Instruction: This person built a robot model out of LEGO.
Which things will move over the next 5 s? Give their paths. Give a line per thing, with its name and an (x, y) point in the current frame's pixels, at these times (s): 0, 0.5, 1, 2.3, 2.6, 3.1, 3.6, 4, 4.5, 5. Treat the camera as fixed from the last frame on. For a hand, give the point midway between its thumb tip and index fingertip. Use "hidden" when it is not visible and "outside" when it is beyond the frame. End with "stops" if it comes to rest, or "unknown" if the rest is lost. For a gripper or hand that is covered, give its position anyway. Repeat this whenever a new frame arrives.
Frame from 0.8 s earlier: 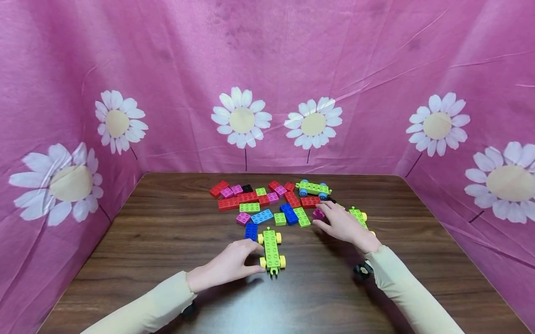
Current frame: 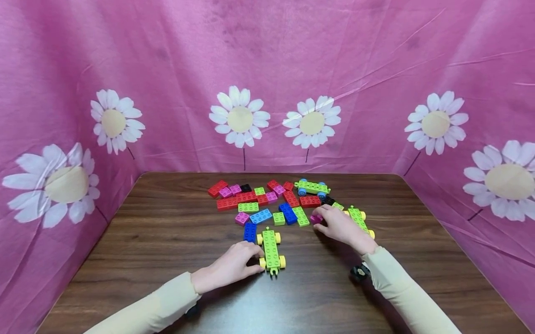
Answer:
pink square brick: (316, 218) (315, 225) (315, 228) (301, 230) (290, 234) (279, 242) (274, 243) stops
right hand: (319, 223) (320, 229) (320, 231) (305, 233) (295, 237) (283, 246) (278, 248) stops

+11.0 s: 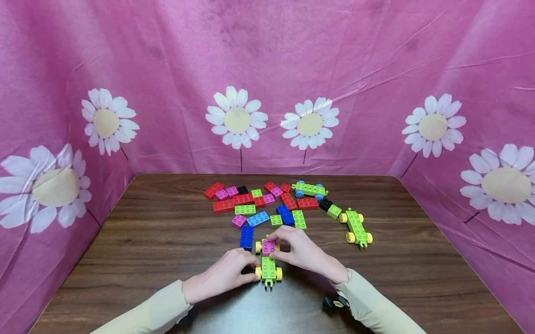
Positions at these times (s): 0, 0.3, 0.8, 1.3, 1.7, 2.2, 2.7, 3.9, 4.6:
lime green rectangular brick: (298, 219) (298, 219) (298, 219) (298, 219) (299, 219) (302, 220) (301, 220) (301, 221) (280, 239)
right hand: (273, 251) (276, 246) (297, 218) (304, 219) (304, 221) (308, 223) (307, 223) (308, 223) (284, 239)

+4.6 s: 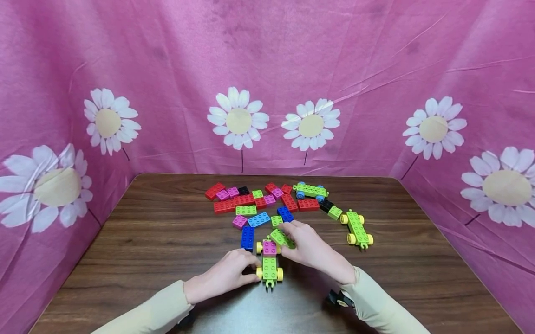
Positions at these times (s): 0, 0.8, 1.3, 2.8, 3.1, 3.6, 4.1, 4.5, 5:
lime green rectangular brick: (282, 239) (272, 246) (272, 246) (271, 249) stops
right hand: (285, 240) (274, 248) (273, 251) (269, 250) stops

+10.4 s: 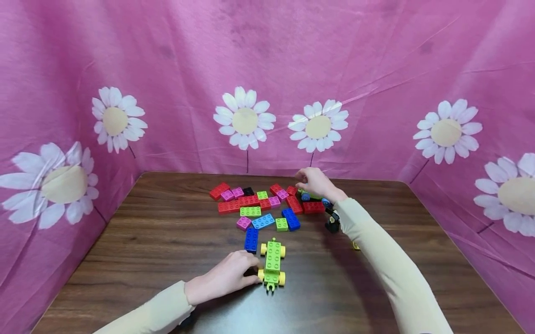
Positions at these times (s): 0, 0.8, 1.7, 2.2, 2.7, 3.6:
small red square brick: (292, 190) (291, 190) (291, 185) (289, 197) (280, 231) (273, 247)
right hand: (302, 183) (297, 191) (300, 186) (297, 200) (288, 234) (279, 249)

